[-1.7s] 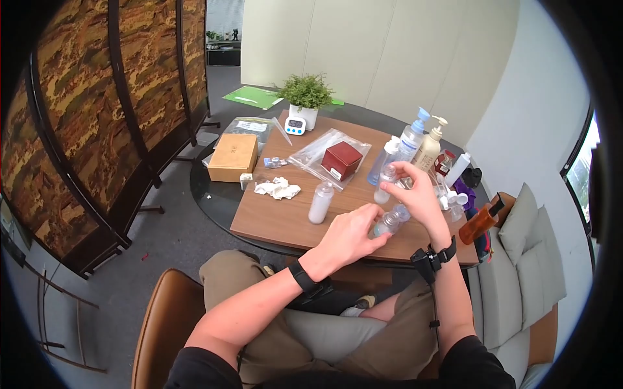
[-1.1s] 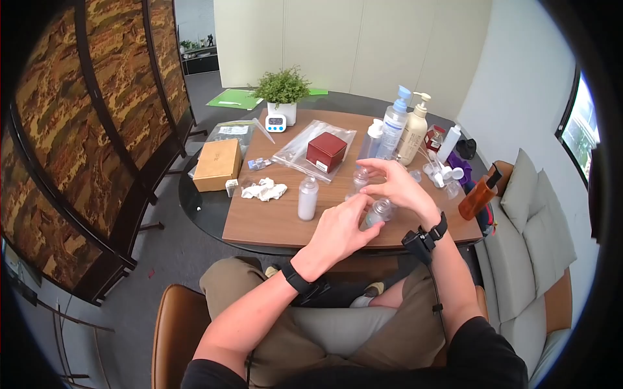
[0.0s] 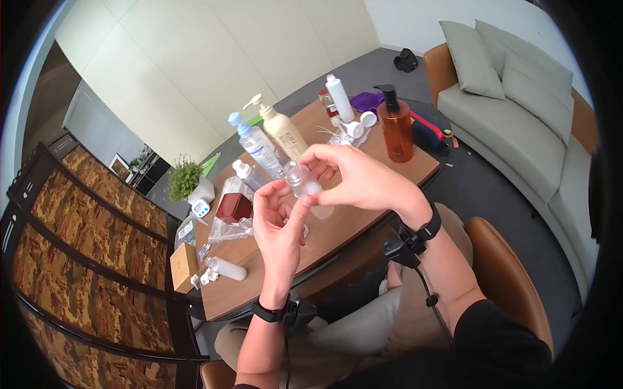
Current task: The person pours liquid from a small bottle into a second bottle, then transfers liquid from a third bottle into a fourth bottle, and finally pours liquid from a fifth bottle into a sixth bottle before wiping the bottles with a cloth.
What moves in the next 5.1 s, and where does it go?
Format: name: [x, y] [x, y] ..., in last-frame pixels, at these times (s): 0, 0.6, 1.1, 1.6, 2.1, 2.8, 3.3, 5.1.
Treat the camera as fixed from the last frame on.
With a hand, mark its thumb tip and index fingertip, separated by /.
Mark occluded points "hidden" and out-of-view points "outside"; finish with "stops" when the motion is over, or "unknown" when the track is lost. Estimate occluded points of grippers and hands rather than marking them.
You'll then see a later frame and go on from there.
small clear bottle: [308, 188] [357, 131] [341, 148] [313, 183] [303, 194] [279, 223] [274, 222] hidden
small clear bottle: [310, 178] [345, 159] [311, 223] [278, 242] [278, 241] [264, 248] stops
left hand: [302, 195]/[284, 182] [356, 170]/[332, 158] [322, 227]/[305, 221] [288, 247]/[270, 240] [286, 242]/[268, 230] [276, 252]/[259, 236] stops
right hand: [308, 199]/[299, 171] [359, 146]/[357, 123] [334, 160]/[335, 132] [310, 194]/[307, 170] [301, 205]/[297, 180] [283, 235]/[266, 217] [285, 227]/[258, 215] unknown

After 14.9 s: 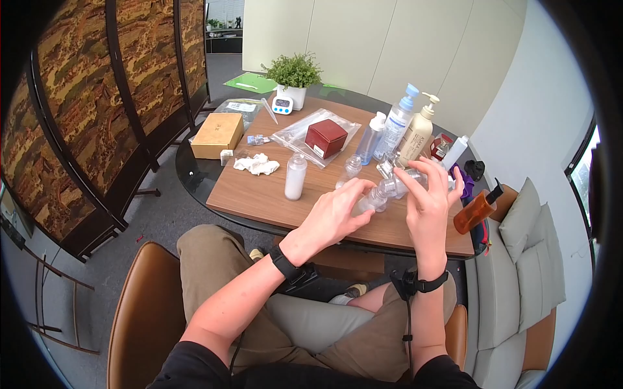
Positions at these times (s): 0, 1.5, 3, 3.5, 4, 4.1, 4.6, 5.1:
small clear bottle: [401, 184] [402, 182] [433, 190] [433, 190] hidden hidden hidden hidden
small clear bottle: hidden [370, 202] [375, 200] [392, 199] [432, 190] [432, 191] [417, 198] [397, 199]
wide clear bluish bottle: [381, 206] [381, 206] [381, 206] [381, 206] [381, 206] [381, 206] [367, 209] [362, 207]
right hand: [413, 192]/[397, 170] [415, 191]/[403, 165] [396, 209]/[403, 193] [390, 204]/[395, 191] [434, 180]/[439, 174] [432, 181]/[437, 174] [410, 200]/[420, 189] [389, 209]/[396, 190]

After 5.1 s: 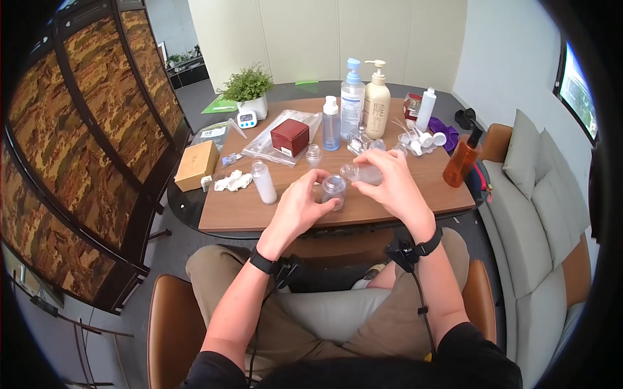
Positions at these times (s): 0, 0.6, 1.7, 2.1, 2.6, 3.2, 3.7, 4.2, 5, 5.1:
small clear bottle: [362, 173] [356, 173] [354, 173] [352, 171] [350, 168] [349, 164] [348, 164] hidden hidden hidden
right hand: [357, 186]/[359, 165] [358, 183]/[351, 163] [359, 180]/[348, 162] [356, 178]/[344, 162] [356, 176]/[342, 163] [356, 177]/[339, 164] [354, 178]/[336, 165] unknown

